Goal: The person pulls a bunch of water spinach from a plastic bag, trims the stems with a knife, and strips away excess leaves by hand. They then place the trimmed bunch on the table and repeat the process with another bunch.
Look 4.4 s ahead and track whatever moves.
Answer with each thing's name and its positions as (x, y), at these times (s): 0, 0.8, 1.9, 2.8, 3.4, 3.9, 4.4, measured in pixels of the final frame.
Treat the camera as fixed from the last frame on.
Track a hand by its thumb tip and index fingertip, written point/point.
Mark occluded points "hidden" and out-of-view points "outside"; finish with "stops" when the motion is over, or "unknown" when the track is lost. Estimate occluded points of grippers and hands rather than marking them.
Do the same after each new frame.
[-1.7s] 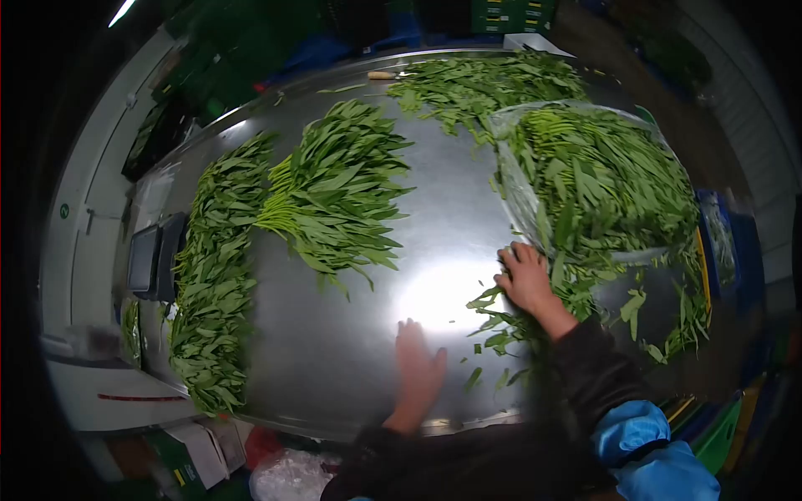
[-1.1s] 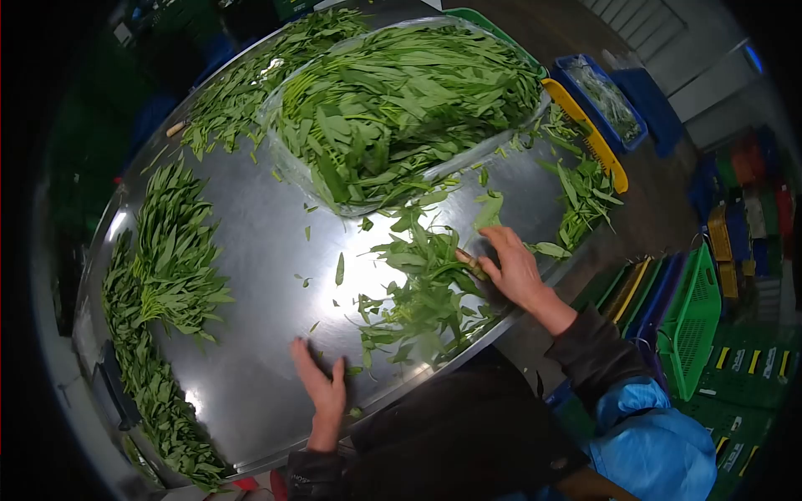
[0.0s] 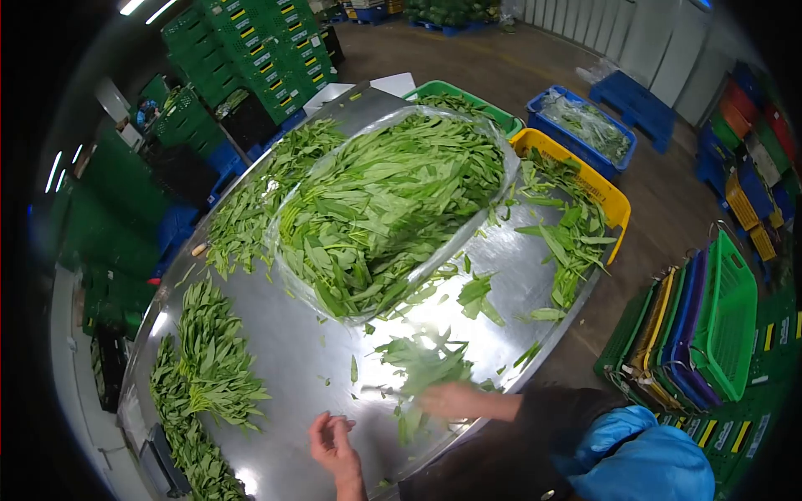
curved knife with wooden handle: (399, 393) (459, 312) (471, 318) stops
bunch of water spinach: (376, 203) (376, 203) (360, 206) (354, 176) (358, 180) (304, 258) (349, 425)
pile of loose leaf trimmings: (429, 368) (414, 322) hidden hidden hidden hidden hidden
left hand: (334, 424)/(323, 415) (412, 385)/(396, 358) (349, 360)/(330, 344) (348, 362)/(333, 346) (273, 206)/(282, 195) (220, 294)/(219, 270) (322, 390)/(310, 384)
right hand: (426, 408)/(422, 398) (479, 302)/(470, 287) (303, 224)/(286, 201) (290, 189)/(282, 177) (287, 190)/(273, 172) (250, 329)/(228, 243) (412, 370)/(395, 353)

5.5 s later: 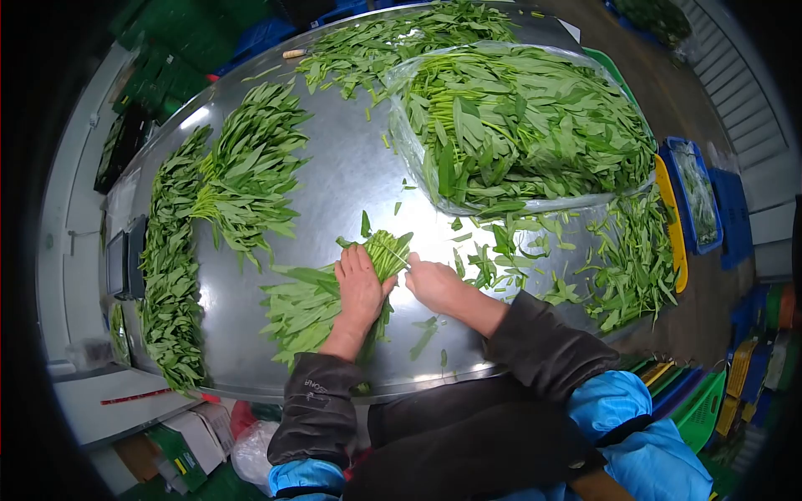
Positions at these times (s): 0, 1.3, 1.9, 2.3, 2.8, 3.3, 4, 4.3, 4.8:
curved knife with wooden handle: (406, 262) (482, 300) (516, 292) stops
bunch of water spinach: (336, 296) (337, 301) (346, 311) (345, 297) (354, 284) (344, 295) (344, 293) (355, 316) (361, 317)
left hand: (394, 280)/(360, 245) (395, 279)/(361, 247) (311, 302)/(302, 283) (349, 344)/(310, 305) (328, 331)/(296, 292) (317, 332)/(293, 291) (310, 332)/(284, 302) (310, 349)/(299, 308) (309, 368)/(331, 334)
right hand: (409, 275)/(417, 266) (483, 311)/(487, 301) (378, 340)/(389, 347) (331, 314)/(340, 332) (408, 266)/(420, 243) (399, 361)/(392, 351) (387, 330)/(410, 265) (410, 347)/(402, 326) (477, 289)/(475, 280)

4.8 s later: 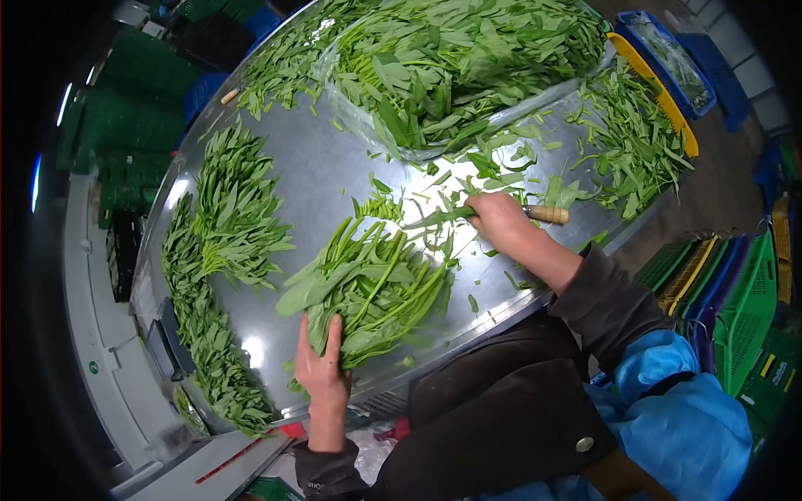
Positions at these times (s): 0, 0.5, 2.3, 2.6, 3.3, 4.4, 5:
bunch of water spinach: (366, 291) (340, 279) (356, 320) (374, 312) (381, 308) (397, 316) (391, 319)
left hand: (338, 359)/(338, 316) (324, 348)/(310, 324) (324, 375)/(305, 366) (333, 365)/(328, 355) (335, 358)/(337, 343) (353, 374)/(341, 361) (356, 371)/(336, 365)
right hand: (472, 221)/(467, 213) (375, 294)/(376, 251) (435, 237)/(442, 216) (389, 247)/(373, 221) (384, 264)/(385, 253) (432, 269)/(411, 245) (466, 174)/(474, 158)

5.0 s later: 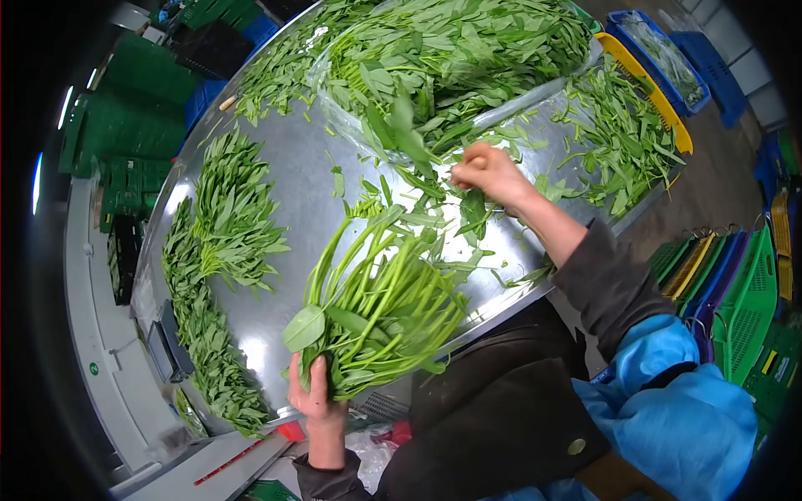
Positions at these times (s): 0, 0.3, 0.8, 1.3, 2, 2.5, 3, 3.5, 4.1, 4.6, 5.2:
bunch of water spinach: (373, 313) (385, 318) (361, 310) (352, 308) (334, 307) (335, 300) (355, 317) (324, 322) (322, 323) (330, 305) (305, 329)
left hand: (341, 364)/(319, 356) (341, 361)/(306, 342) (338, 360)/(298, 343) (330, 355)/(279, 336) (319, 350)/(272, 335) (330, 348)/(284, 332) (336, 357)/(292, 336) (307, 370)/(260, 350) (305, 365)/(259, 347) (309, 353)/(257, 330) (287, 366)/(258, 343)
right hand: (447, 173)/(456, 158) (401, 276)/(365, 266) (388, 265)/(399, 263) (384, 242)/(368, 242) (422, 189)/(416, 206) (370, 319)/(398, 290) (393, 275)/(413, 295) (400, 285)/(396, 250) (421, 180)/(410, 203) (364, 299)/(369, 298) (441, 213)/(432, 204)

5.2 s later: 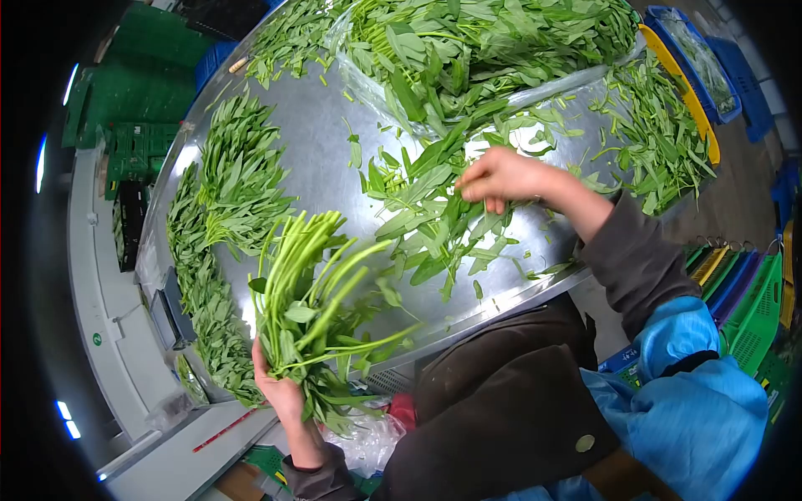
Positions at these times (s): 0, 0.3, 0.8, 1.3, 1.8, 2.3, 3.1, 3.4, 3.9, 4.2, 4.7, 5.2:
bunch of water spinach: (313, 313) (309, 312) (309, 339) (303, 342) (350, 344) (356, 339) (378, 351) (396, 351) (396, 345) (403, 332) (394, 327) (386, 338)
left hand: (293, 352)/(263, 327) (293, 352)/(259, 324) (299, 382)/(274, 344) (294, 387)/(306, 375) (335, 395)/(347, 382) (338, 392)/(352, 377) (361, 404)/(366, 374) (386, 407)/(378, 365) (381, 403)/(377, 361) (382, 390)/(379, 349) (374, 381)/(373, 339) (383, 392)/(385, 352)
right hand: (470, 199)/(459, 187) (391, 317)/(374, 275) (426, 204)/(433, 199) (414, 336)/(392, 295) (424, 241)/(425, 205) (431, 226)/(412, 209) (445, 180)/(439, 154) (358, 281)/(357, 258) (396, 191)/(393, 195) (421, 253)/(420, 240) (465, 159)/(453, 129) (396, 290)/(382, 243)

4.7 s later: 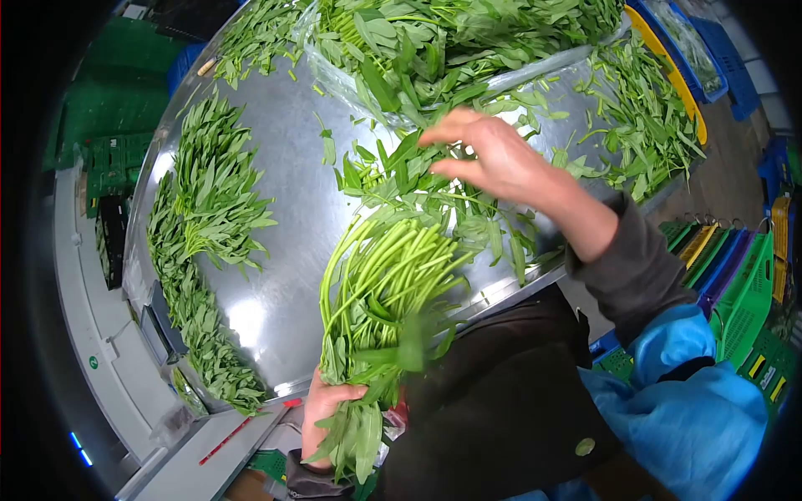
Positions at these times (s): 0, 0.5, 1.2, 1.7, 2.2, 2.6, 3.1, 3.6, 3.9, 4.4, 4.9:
bunch of water spinach: (381, 332) (373, 348) (384, 340) (386, 340) (382, 339) (389, 340) (377, 340) (386, 336) (394, 338) (386, 334) (370, 325)
left hand: (365, 390)/(360, 346) (376, 401)/(374, 359) (368, 402)/(363, 358) (376, 397)/(365, 352) (375, 395)/(365, 349) (382, 393)/(375, 352) (384, 383)/(370, 340) (381, 394)/(371, 355) (391, 399)/(378, 359) (377, 401)/(366, 359) (346, 392)/(347, 352)
right hand: (444, 151)/(430, 120) (379, 298)/(360, 249) (444, 170)/(438, 135) (417, 154)/(405, 173) (377, 273)/(394, 263) (387, 296)/(386, 265) (373, 306)/(374, 298) (427, 173)/(428, 145) (400, 246)/(392, 163) (415, 176)/(410, 142) (403, 240)/(399, 230)

